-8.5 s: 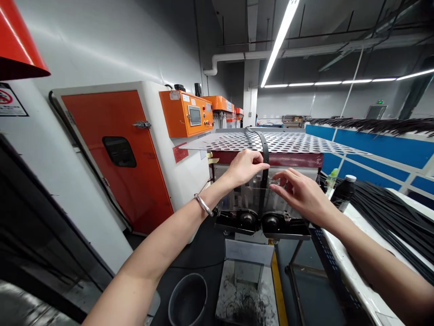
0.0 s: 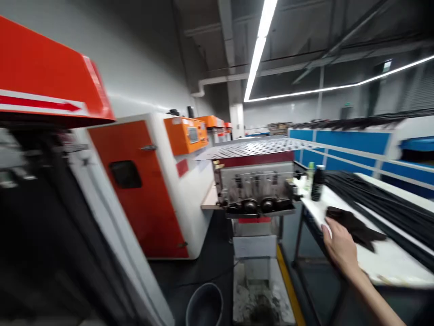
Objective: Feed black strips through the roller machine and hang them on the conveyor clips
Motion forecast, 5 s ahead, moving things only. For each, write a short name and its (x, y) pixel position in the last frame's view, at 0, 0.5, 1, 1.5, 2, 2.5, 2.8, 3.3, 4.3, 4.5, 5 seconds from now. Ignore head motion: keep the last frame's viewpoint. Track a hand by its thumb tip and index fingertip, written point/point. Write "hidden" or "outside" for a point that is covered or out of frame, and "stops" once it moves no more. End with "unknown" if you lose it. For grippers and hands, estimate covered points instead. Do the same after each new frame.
long black strip: hidden hidden (429, 236) (368, 214) (318, 190) (264, 163) (254, 178) (254, 126) (248, 140) (250, 138) (255, 157)
right hand: (320, 229)/(320, 221) (399, 229)/(402, 229) (398, 207)/(402, 216) (373, 176)/(370, 173) unknown

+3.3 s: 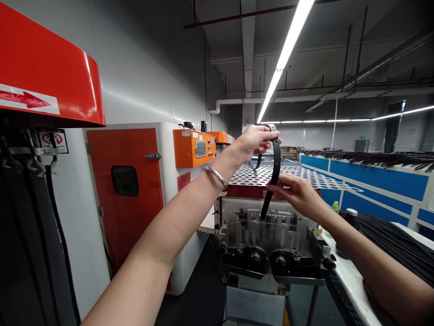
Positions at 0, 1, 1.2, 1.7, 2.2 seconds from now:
long black strip: (277, 154) (265, 169) (268, 168) (272, 192) (269, 203)
left hand: (283, 133)/(278, 138) (271, 168)/(269, 169) (273, 168)/(272, 170) (277, 197)/(269, 202) outside
right hand: (269, 190)/(268, 192) (264, 204)/(268, 209) (270, 205)/(272, 209) (288, 254)/(298, 264) (271, 292)/(270, 291)

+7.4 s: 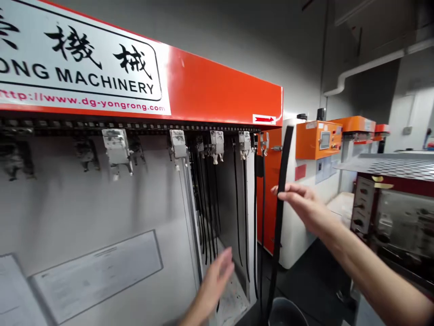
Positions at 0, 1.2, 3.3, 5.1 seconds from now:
long black strip: (279, 216) (250, 206) hidden hidden
right hand: (279, 194)/(283, 196) (246, 192)/(250, 196) unknown

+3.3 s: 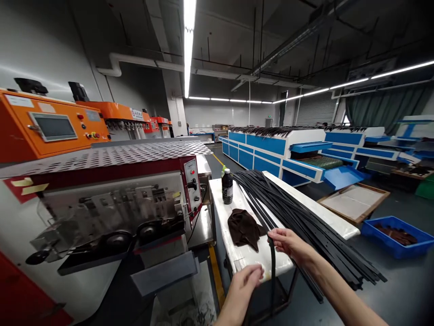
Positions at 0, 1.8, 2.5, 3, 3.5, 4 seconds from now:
long black strip: (273, 254) (52, 266) (46, 129) (51, 121) (69, 151) (81, 153)
left hand: (260, 272)/(265, 273) outside (49, 115)/(62, 124) (47, 105)/(53, 113) (65, 155)/(66, 160) (78, 161)/(67, 171)
right hand: (267, 234)/(270, 243) (64, 206)/(88, 219) (59, 187)/(83, 190) (74, 173)/(85, 177) (78, 197)/(89, 202) (98, 199)/(104, 203)

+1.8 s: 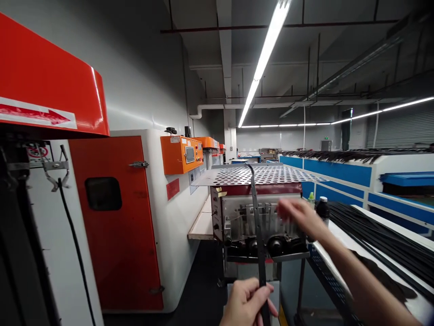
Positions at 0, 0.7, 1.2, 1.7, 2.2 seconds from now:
long black strip: (259, 237) (268, 153) (266, 149) (265, 166) (265, 168)
left hand: (273, 279)/(277, 298) (276, 146)/(274, 151) (273, 141)/(271, 145) (271, 168)/(268, 171) (270, 172)/(265, 178)
right hand: (276, 199)/(274, 211) (267, 187)/(275, 191) (264, 179)/(267, 182) (261, 195)/(266, 200) (265, 199)/(271, 202)

